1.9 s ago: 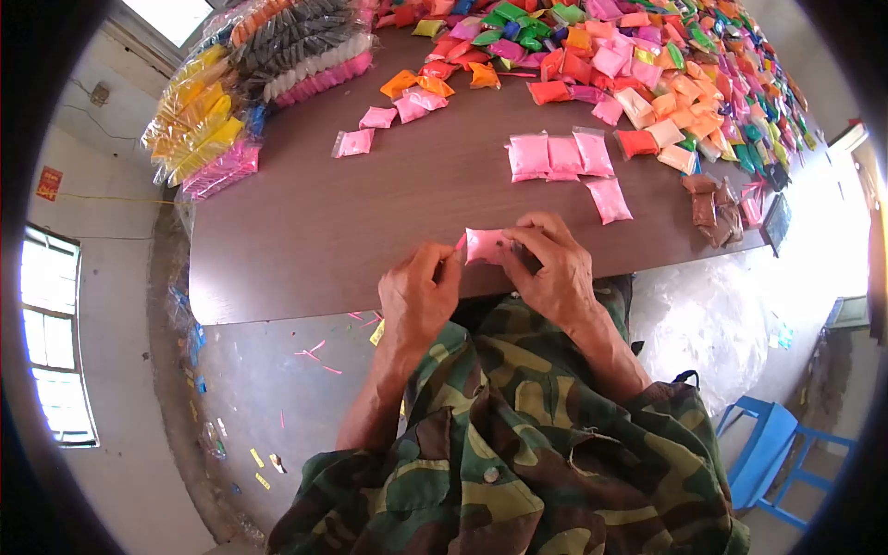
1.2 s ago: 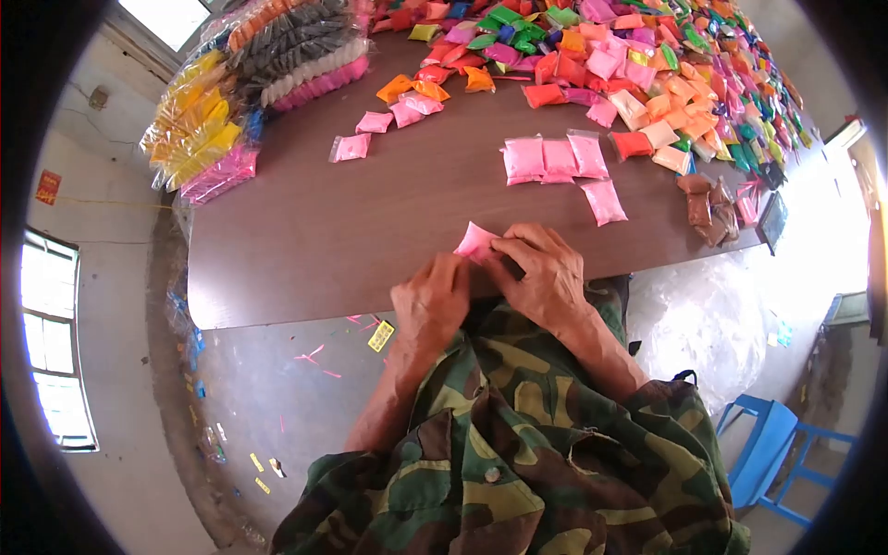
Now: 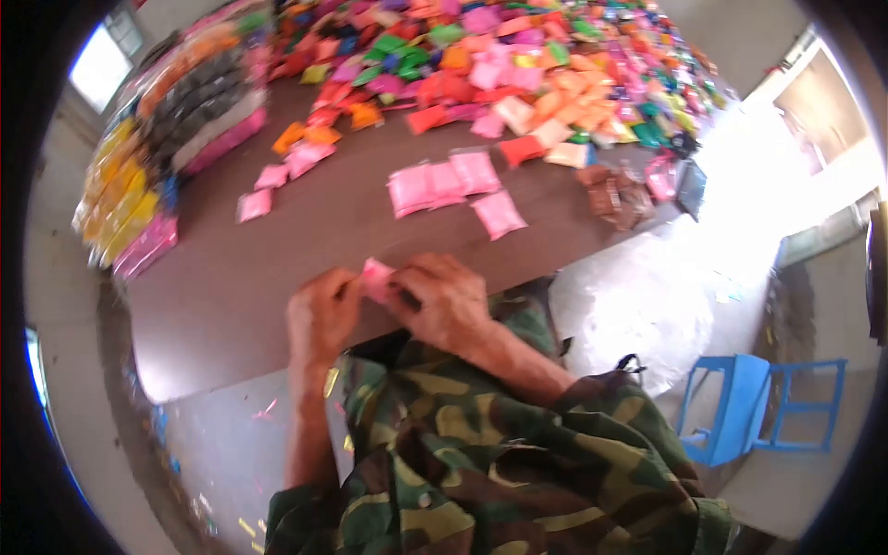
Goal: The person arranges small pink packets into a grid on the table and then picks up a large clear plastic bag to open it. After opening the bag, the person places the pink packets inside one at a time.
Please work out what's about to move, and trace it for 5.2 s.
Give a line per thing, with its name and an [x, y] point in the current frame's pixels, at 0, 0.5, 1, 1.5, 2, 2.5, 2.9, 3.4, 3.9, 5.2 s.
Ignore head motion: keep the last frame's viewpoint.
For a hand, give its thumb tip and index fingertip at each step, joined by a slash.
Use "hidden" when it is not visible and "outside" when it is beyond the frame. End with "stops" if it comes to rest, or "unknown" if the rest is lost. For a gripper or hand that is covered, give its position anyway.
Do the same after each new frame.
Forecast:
small pink packet: [379, 280] [379, 284] [391, 276] [393, 277] [394, 276] [392, 280] [404, 279] [422, 260] [421, 260] [454, 223]
thin pink stick tool: [357, 277] [350, 275] [364, 277] [378, 279] [379, 280] [374, 270] [344, 275] stops
left hand: [356, 278]/[352, 284] [342, 281]/[335, 286] [369, 286]/[363, 289] [364, 283]/[359, 285] [371, 291]/[365, 290] [365, 274]/[356, 280] [340, 283]/[335, 290] stops
right hand: [394, 293]/[398, 280] [400, 292]/[403, 279] [411, 275]/[404, 268] [412, 277]/[403, 268] [408, 288]/[401, 277] [415, 289]/[400, 281] [430, 278]/[415, 274] [402, 328]/[401, 267] [408, 325]/[406, 269] [465, 254]/[452, 241]

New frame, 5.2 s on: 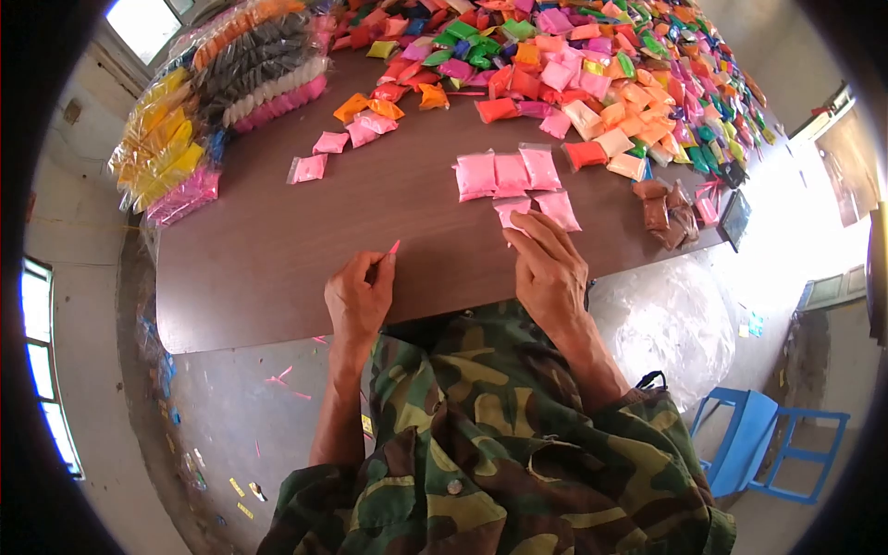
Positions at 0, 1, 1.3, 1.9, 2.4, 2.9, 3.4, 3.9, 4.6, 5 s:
small pink packet: [308, 168] hidden hidden hidden hidden hidden [397, 230] [393, 244] [390, 254] [387, 260]
small pink packet: [330, 143] [330, 143] [338, 142] [391, 179] [416, 196] stops
thin pink stick tool: [394, 248] hidden hidden hidden hidden hidden [382, 200] [371, 219] [375, 249] [382, 267]
left hand: [390, 255]/[381, 260] [328, 147]/[325, 148] [333, 149]/[327, 152] [382, 192]/[376, 187] [406, 207]/[402, 204] [404, 205]/[398, 199] [380, 210]/[380, 215] [373, 228]/[369, 227] [371, 259]/[367, 258] [375, 275]/[369, 270]
right hand: [524, 247]/[514, 232] [427, 273]/[412, 259] [428, 272]/[415, 254] [432, 267]/[419, 248] [433, 269]/[423, 250] [428, 272]/[415, 254] [433, 261]/[420, 248] [422, 282]/[413, 259] [402, 295]/[394, 257] [413, 292]/[392, 270]

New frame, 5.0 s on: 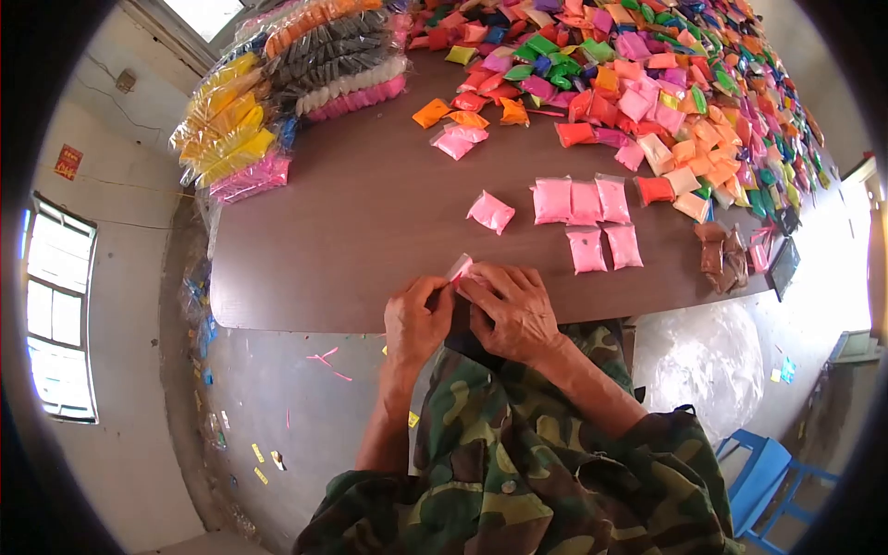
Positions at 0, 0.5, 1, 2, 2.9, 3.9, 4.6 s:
small pink packet: [462, 275] [463, 277] [466, 278] [469, 279] [468, 277] [484, 270] [483, 272]
thin pink stick tool: [455, 279] [441, 264] [461, 250] [434, 273] [460, 261] hidden hidden
left hand: [447, 285]/[442, 280] [434, 270]/[428, 271] [452, 254]/[446, 258] [427, 282]/[422, 286] [450, 267]/[445, 273] [472, 282]/[472, 277] [462, 279]/[459, 278]
right hand: [482, 307]/[466, 285] [484, 306]/[468, 285] [485, 304]/[468, 281] [484, 305]/[471, 287] [481, 302]/[469, 283] [502, 263]/[503, 254] [502, 264]/[505, 264]

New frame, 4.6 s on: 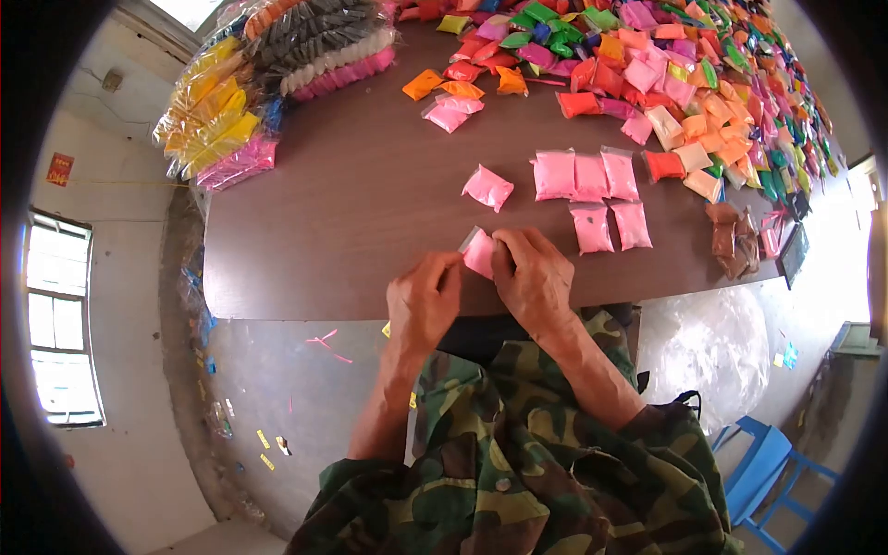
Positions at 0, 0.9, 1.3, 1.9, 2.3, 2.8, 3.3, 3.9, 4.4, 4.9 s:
small pink packet: [480, 254] [485, 256] [481, 253] [476, 257] [478, 256] [468, 274] stops
thin pink stick tool: hidden hidden hidden [454, 226] [443, 240] [445, 257] [446, 274] [445, 281] [443, 287] [434, 288]
left hand: [457, 262]/[454, 260] [475, 240]/[474, 233] [465, 238]/[465, 233] [447, 235]/[447, 229] [434, 249]/[432, 244] [451, 289]/[450, 282] [440, 285]/[439, 283] [450, 296]/[447, 295] [436, 299]/[433, 296] [429, 302]/[426, 300]
right hand: [501, 245]/[504, 245] [501, 245]/[503, 239] [499, 245]/[501, 239] [498, 248]/[499, 240] [494, 251]/[494, 243] [481, 275]/[474, 262] [481, 279]/[479, 267] [477, 279]/[483, 270] stops

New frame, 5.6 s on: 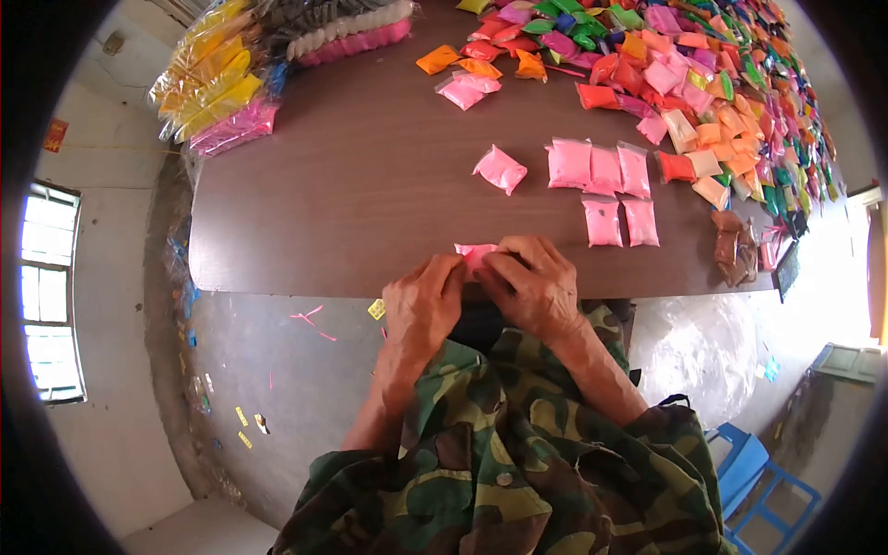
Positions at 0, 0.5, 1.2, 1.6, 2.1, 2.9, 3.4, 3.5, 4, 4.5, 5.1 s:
small pink packet: [477, 258] [478, 261] [486, 259] [480, 261] [490, 260] [510, 260] [605, 211] [640, 209] [647, 219] stops
thin pink stick tool: hidden hidden hidden [475, 241] [472, 247] [494, 265] [481, 254] stops
left hand: [457, 265]/[455, 260] [455, 260]/[456, 257] [473, 249]/[471, 248] [463, 243]/[461, 241] [461, 253]/[454, 252] [485, 270]/[479, 268] [472, 260]/[468, 263] stops
right hand: [484, 269]/[493, 260] [493, 275]/[495, 266] [496, 274]/[498, 268] [498, 276]/[499, 264] [486, 303]/[497, 266] [513, 298]/[520, 259] [612, 241]/[620, 214] [641, 239]/[650, 212] [659, 246]/[665, 222] stops

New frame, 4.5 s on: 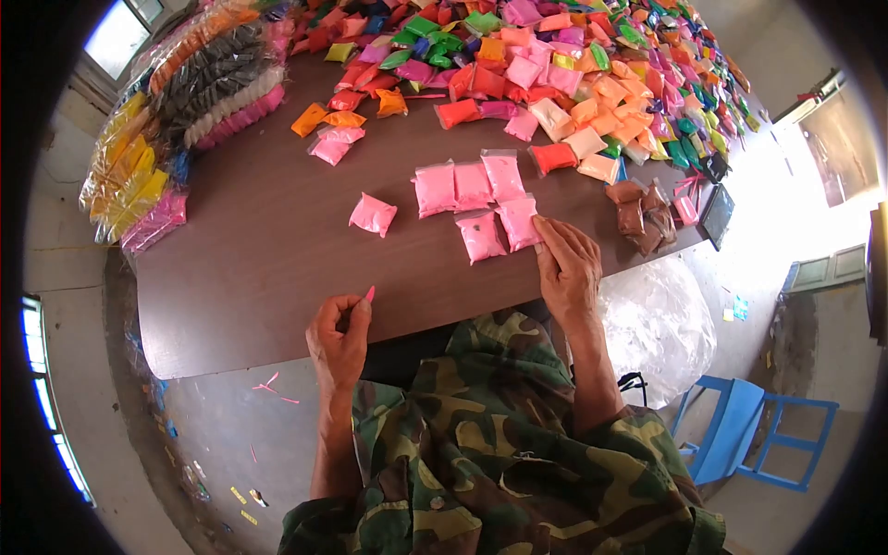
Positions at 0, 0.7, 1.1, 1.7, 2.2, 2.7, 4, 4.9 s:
small pink packet: [372, 214] [372, 214] [372, 214] [364, 213] [379, 281] stops
thin pink stick tool: [369, 294] [369, 294] [368, 294] [358, 291] [343, 289] [346, 288] [365, 292] [370, 268]
right hand: [542, 244]/[539, 220] [540, 246]/[537, 220] [551, 252]/[551, 222] [367, 261]/[357, 218] [382, 327]/[366, 283] [379, 330]/[368, 283] [390, 325]/[374, 293] [390, 316]/[376, 289]

